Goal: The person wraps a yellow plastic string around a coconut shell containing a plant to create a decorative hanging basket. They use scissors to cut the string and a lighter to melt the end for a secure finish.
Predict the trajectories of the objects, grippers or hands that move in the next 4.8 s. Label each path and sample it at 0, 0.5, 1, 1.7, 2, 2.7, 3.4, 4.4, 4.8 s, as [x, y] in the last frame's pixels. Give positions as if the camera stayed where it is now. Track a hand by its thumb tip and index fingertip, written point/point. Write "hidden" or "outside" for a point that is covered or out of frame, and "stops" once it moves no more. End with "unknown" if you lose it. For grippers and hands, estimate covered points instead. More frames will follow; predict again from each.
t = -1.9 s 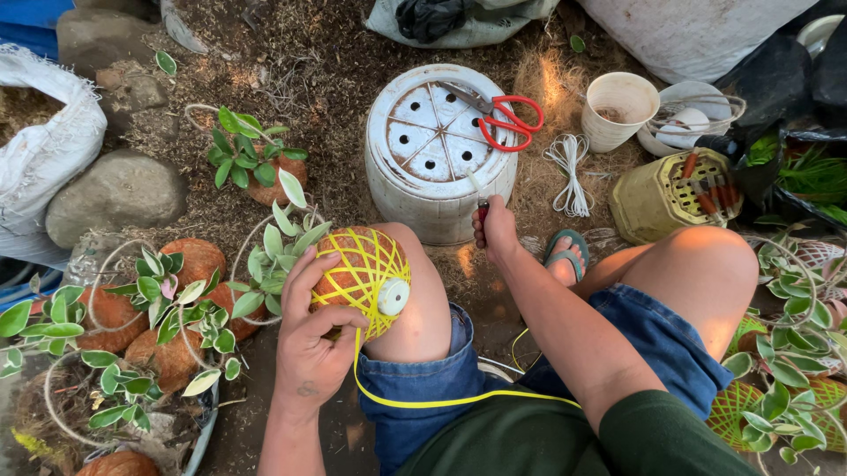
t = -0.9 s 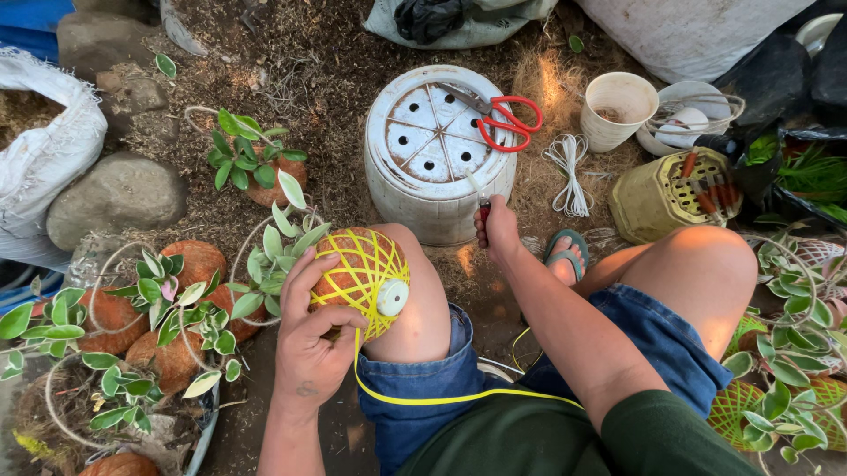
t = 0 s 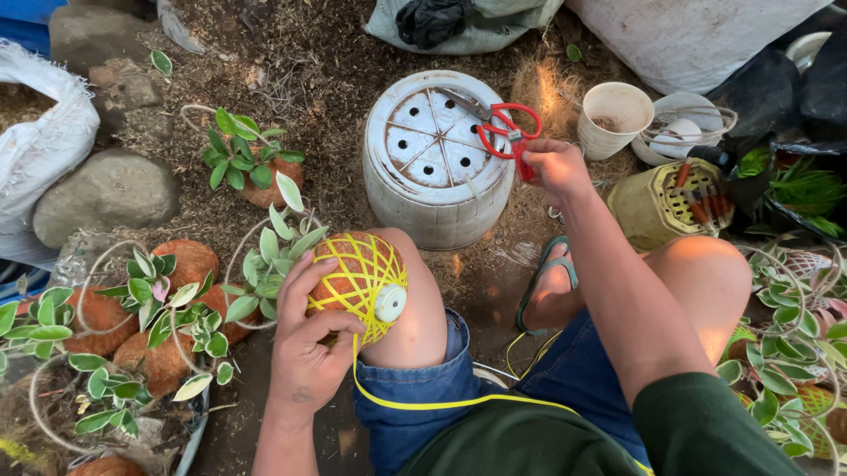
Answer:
yellow plastic string: [443, 405] [445, 402] [446, 404] [445, 390] stops
red lighter: [523, 159] [489, 137] [476, 155] [473, 164] stops
thin translucent glue stick: [506, 123] hidden hidden [405, 275] [392, 297] [383, 301] [378, 302] hidden hidden
right hand: [525, 153]/[521, 145] [499, 155]/[507, 151] [480, 166]/[489, 160] [414, 282]/[410, 264] [393, 306]/[390, 294] [389, 305]/[385, 292] [406, 302]/[393, 299] [447, 258]/[410, 247] [484, 178]/[480, 167]

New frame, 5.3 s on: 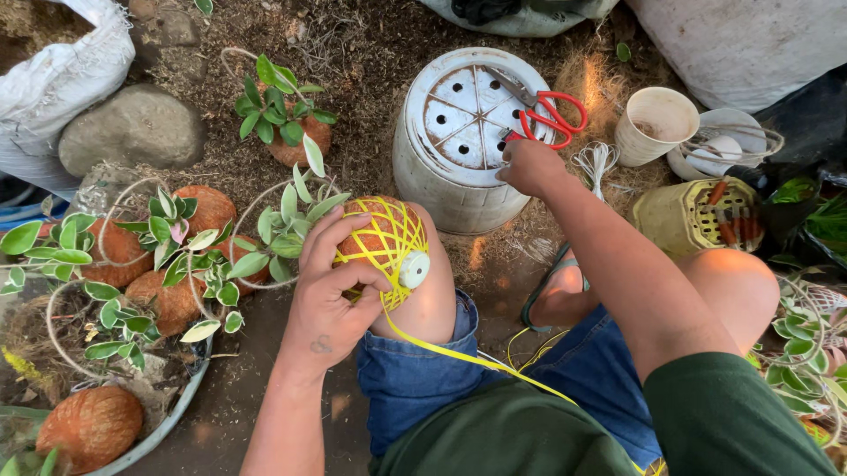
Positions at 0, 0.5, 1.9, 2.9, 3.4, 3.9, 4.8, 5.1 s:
yellow-netted coconut ball with plant: [380, 249] [383, 251] [386, 254] [382, 254] [379, 249] [381, 260] [397, 253] [390, 255]
yellow plastic string: [463, 356] [472, 357] [519, 344] [515, 326] [518, 321] [517, 316] stops
small white round disc: [414, 270] [418, 273] [426, 287] [424, 282] [418, 271] [408, 285] [418, 282] [414, 276]
left hand: [373, 293]/[383, 287] [382, 294]/[388, 288] [396, 296]/[404, 258] [386, 291]/[395, 255] [377, 278]/[372, 236] [364, 288]/[354, 251] [399, 267]/[387, 204] [395, 256]/[389, 196]
right hand: [498, 178]/[508, 161] [493, 158]/[507, 151] [430, 284]/[452, 283] [419, 270]/[434, 273] [411, 249]/[424, 252] [417, 232]/[429, 235] [417, 220]/[429, 219] [412, 211]/[426, 213]

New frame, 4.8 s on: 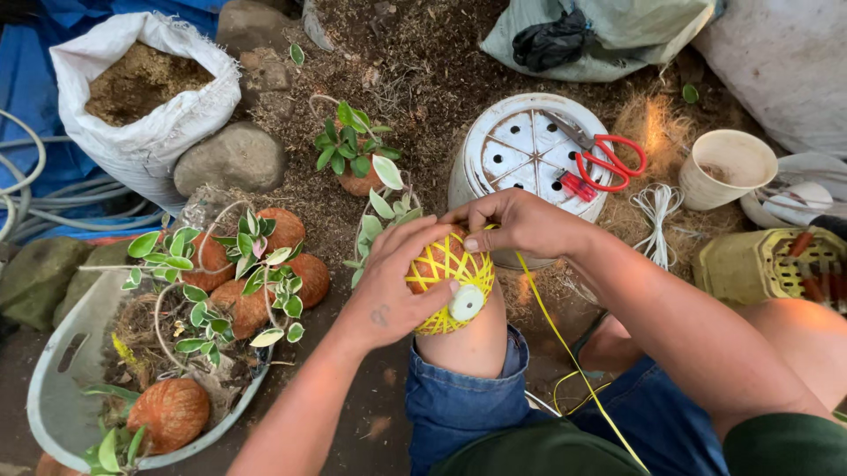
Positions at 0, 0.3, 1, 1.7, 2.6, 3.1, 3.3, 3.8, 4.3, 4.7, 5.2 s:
yellow-netted coconut ball with plant: [447, 275] [441, 277] [436, 272] [424, 277] [419, 269] [419, 270] [422, 267] [425, 272] [421, 271] [431, 271] [433, 273]
yellow plastic string: [561, 340] [562, 345] [577, 416] [536, 346] [533, 355] [528, 359] [532, 360] [533, 361] [536, 362] [558, 353] [544, 327]
small white round disc: [466, 303] [464, 294] [456, 283] [531, 178] [522, 184] stops
left hand: [449, 289]/[442, 230] [446, 278]/[445, 223] [439, 267]/[438, 221] [425, 274]/[423, 227] [431, 264]/[411, 197] [432, 267]/[426, 191] [437, 260]/[417, 187] [421, 302]/[402, 223] [416, 303]/[402, 228] [422, 302]/[418, 232] [421, 303]/[416, 233]
right hand: [468, 247]/[480, 247] [464, 238]/[477, 241] [443, 307]/[456, 268] [525, 192]/[532, 168] [464, 252]/[467, 201] [441, 283]/[442, 214] [447, 278]/[437, 210] [447, 286]/[437, 219] [447, 288]/[431, 221] [503, 232]/[489, 196] [610, 169]/[614, 153]

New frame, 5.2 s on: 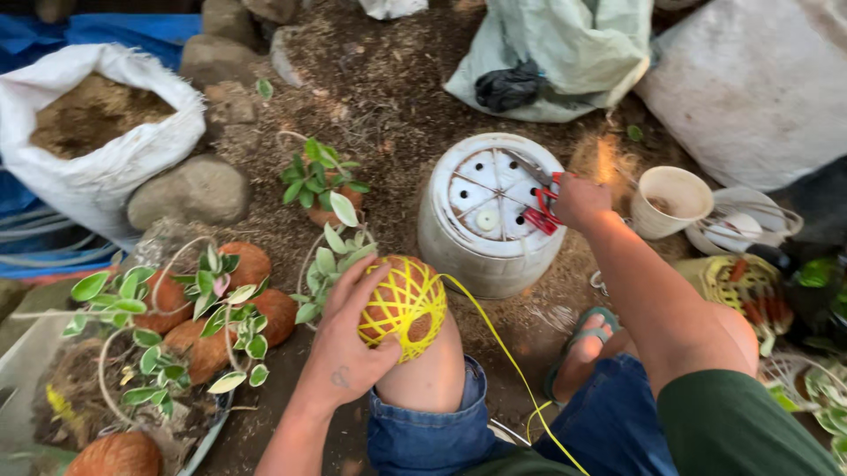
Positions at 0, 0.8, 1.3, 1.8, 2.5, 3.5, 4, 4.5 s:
yellow-netted coconut ball with plant: [400, 308] [405, 305] [405, 305] [405, 303] [396, 316] [383, 313] stops
yellow plastic string: [511, 357] [501, 334] [520, 289] [495, 283] [545, 417] stops
red-handled scissors: [549, 181] [501, 360] [486, 344] [490, 338] [565, 198] [544, 182] stops
left hand: [389, 340]/[382, 269] [402, 329]/[391, 259] [404, 324]/[387, 255] [401, 317]/[383, 249] [385, 342]/[377, 270] [378, 353]/[366, 278] [379, 354]/[367, 278] [381, 347]/[369, 278]
right hand: [563, 200]/[566, 185] [499, 369]/[478, 378] [481, 377]/[501, 329] [489, 370]/[511, 336] [560, 220]/[586, 216] [406, 343]/[406, 258] [402, 338]/[403, 262] [399, 338]/[401, 263]

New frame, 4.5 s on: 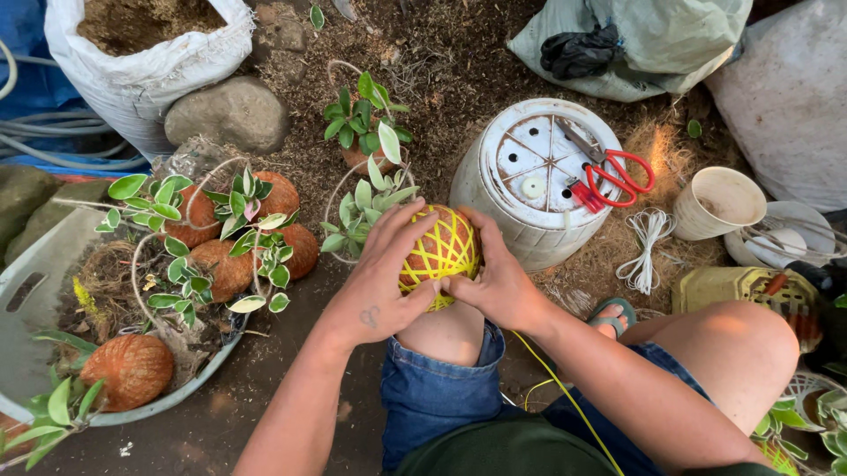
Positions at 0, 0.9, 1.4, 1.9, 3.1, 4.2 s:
yellow-netted coconut ball with plant: [434, 254] [455, 257] [461, 257] [472, 255] [478, 250] [477, 249]
red lighter: [585, 197] [584, 191] [603, 182] [559, 270] [551, 256] [551, 255]
left hand: [430, 288]/[432, 217] [442, 292]/[447, 215] [448, 291]/[454, 212] [458, 282]/[463, 207] [466, 276]/[469, 202] [466, 275]/[467, 200]
right hand: [446, 283]/[459, 210] [580, 204]/[592, 191] [628, 170]/[621, 177] [564, 257]/[572, 257] [571, 240]/[553, 251] [571, 239]/[553, 250]

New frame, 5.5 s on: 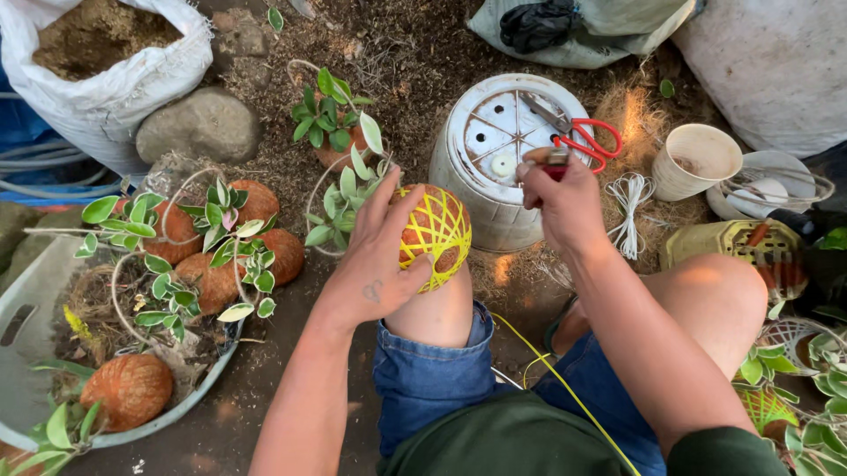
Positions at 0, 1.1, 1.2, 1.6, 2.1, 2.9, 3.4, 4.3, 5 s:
yellow-netted coconut ball with plant: [426, 235] [428, 233] [429, 230] [431, 219] [418, 236] stops
red lighter: [556, 164] [489, 227] [484, 225] [491, 208] [473, 220] [498, 250] [482, 255] [477, 266] [479, 264]
thin translucent glue stick: [528, 168] hidden hidden hidden [460, 189] [457, 241] [447, 244] stops
left hand: [423, 264]/[416, 189] [430, 257]/[400, 171] [431, 257]/[399, 171] [442, 300]/[435, 187] [400, 213]/[411, 210] [419, 254]/[418, 203] stops
right hand: [522, 175]/[525, 169] [450, 243]/[477, 209] [443, 245]/[475, 204] [453, 226]/[482, 190] [447, 232]/[469, 200] [471, 251]/[471, 239] [463, 255]/[463, 241] [476, 267]/[462, 244] [475, 266]/[461, 240]

